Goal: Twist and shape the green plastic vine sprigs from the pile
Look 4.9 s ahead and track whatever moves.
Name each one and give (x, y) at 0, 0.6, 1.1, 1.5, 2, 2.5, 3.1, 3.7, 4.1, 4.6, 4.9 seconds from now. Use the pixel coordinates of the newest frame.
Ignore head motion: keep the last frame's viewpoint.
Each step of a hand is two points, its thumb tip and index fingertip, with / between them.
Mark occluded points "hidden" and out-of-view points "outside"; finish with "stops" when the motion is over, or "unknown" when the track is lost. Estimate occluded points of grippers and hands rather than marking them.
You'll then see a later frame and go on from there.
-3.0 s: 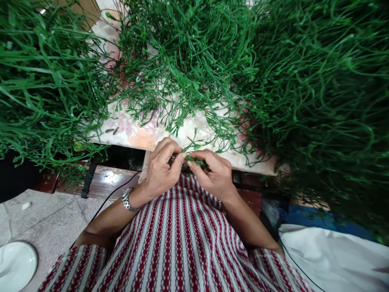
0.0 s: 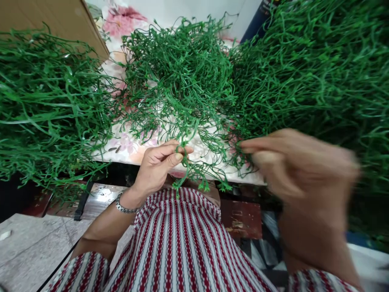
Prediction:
green plastic vine sprig: (187, 164) (192, 166) (192, 174) (199, 167) (205, 174) (210, 167) (209, 169) (168, 181) (170, 178) (185, 179) (171, 174)
left hand: (185, 154)/(189, 148) (188, 162)/(191, 155) (192, 176)/(196, 173) (193, 166)/(190, 163) (199, 168)/(199, 162) (205, 159)/(206, 163) (202, 168)/(206, 167) (151, 171)/(157, 169) (154, 166)/(156, 164) (178, 166)/(180, 169) (159, 163)/(160, 160)
right hand: (259, 151)/(243, 146) (213, 163)/(206, 162) (205, 170)/(196, 166) (211, 172)/(211, 166) (218, 171)/(216, 177) (228, 173)/(221, 161) (219, 173)/(220, 157) (200, 178)/(196, 172) (222, 161)/(223, 153) (195, 147)/(192, 134) (165, 139)/(157, 128)

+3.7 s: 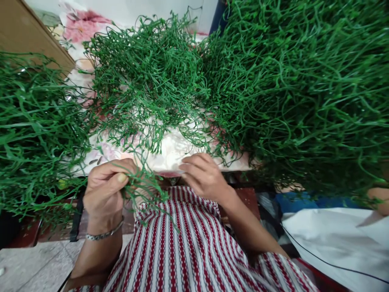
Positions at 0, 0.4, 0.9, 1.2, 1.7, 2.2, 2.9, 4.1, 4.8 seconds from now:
green plastic vine sprig: (143, 183) (148, 180) (164, 178) (151, 176) (161, 167) (177, 171) (180, 166) (178, 169) (179, 175)
left hand: (123, 178)/(129, 174) (129, 172)/(132, 169) (154, 167)/(157, 169) (137, 167)/(138, 164) (152, 158)/(155, 160) (171, 169)/(173, 172) (172, 174)/(179, 166) (178, 172)/(179, 173) (171, 174)/(170, 184)
right hand: (184, 174)/(179, 169) (204, 153)/(205, 145) (176, 144)/(171, 131) (144, 141)/(135, 131) (191, 152)/(179, 143) (186, 174)/(182, 163) (184, 165)/(183, 164) (181, 171)/(180, 171) (181, 176)/(182, 176)

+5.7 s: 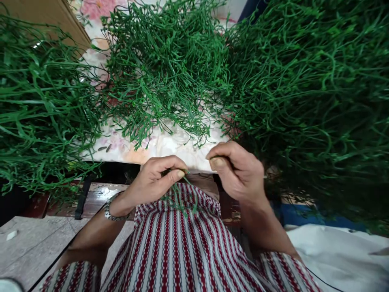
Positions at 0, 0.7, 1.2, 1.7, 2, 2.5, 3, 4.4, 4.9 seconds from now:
green plastic vine sprig: (184, 191) (185, 171) (179, 169) (178, 170) (177, 169) (177, 172) (175, 174) (182, 176) (179, 187)
left hand: (186, 171)/(187, 175) (178, 170)/(181, 164) (169, 165)/(172, 161) (174, 171)/(174, 169) (171, 169)/(175, 164) (169, 171)/(172, 175) (168, 171)/(173, 173) (170, 176)/(172, 186) (170, 196)/(170, 207)
right hand: (210, 158)/(203, 159) (183, 172)/(188, 170) (179, 173)/(186, 171) (175, 175)/(179, 171) (178, 173)/(177, 166) (176, 174)/(177, 169) (176, 175)/(176, 169) (177, 180)/(186, 181) (182, 197)/(191, 201)

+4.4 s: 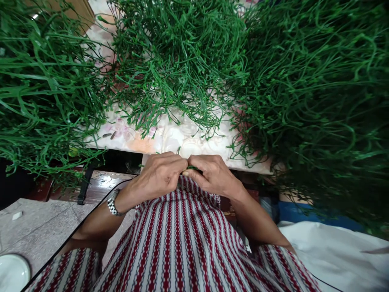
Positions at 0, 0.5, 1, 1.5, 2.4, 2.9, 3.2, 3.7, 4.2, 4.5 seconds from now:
green plastic vine sprig: (190, 168) (186, 178) (187, 190) (181, 164) (182, 163) (178, 167) (155, 166) (173, 173) (186, 173) (189, 161)
left hand: (177, 167)/(179, 177) (178, 187)/(177, 198) (176, 186)/(178, 194) (184, 152)/(185, 151) (181, 163)/(180, 161) (177, 157)/(173, 159) (147, 136)/(142, 141) (175, 152)/(172, 154) (190, 151)/(186, 154) (196, 147)/(189, 150)
right hand: (184, 171)/(193, 173) (189, 189)/(198, 193) (205, 176)/(212, 179) (191, 155)/(198, 159) (184, 162)/(185, 162) (178, 166)/(180, 172) (178, 187)/(182, 195) (257, 145)/(265, 135) (258, 147)/(257, 142) (188, 168)/(190, 158)

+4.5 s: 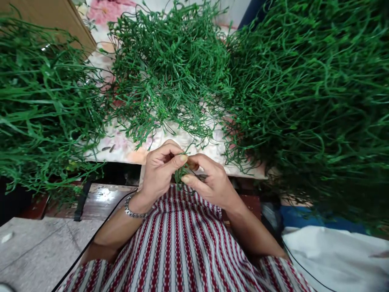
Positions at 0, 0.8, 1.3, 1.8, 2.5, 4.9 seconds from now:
green plastic vine sprig: (184, 170) (183, 174) (185, 182) (185, 225) (148, 199) hidden
left hand: (189, 157)/(184, 160) (183, 172)/(180, 178) (173, 181)/(175, 188) (157, 216)/(164, 229) (147, 194)/(148, 206) unknown
right hand: (183, 176)/(185, 167) (183, 175)/(182, 165) (191, 184)/(186, 186) (194, 221)/(200, 227) (232, 188)/(228, 200) (239, 147)/(241, 131)

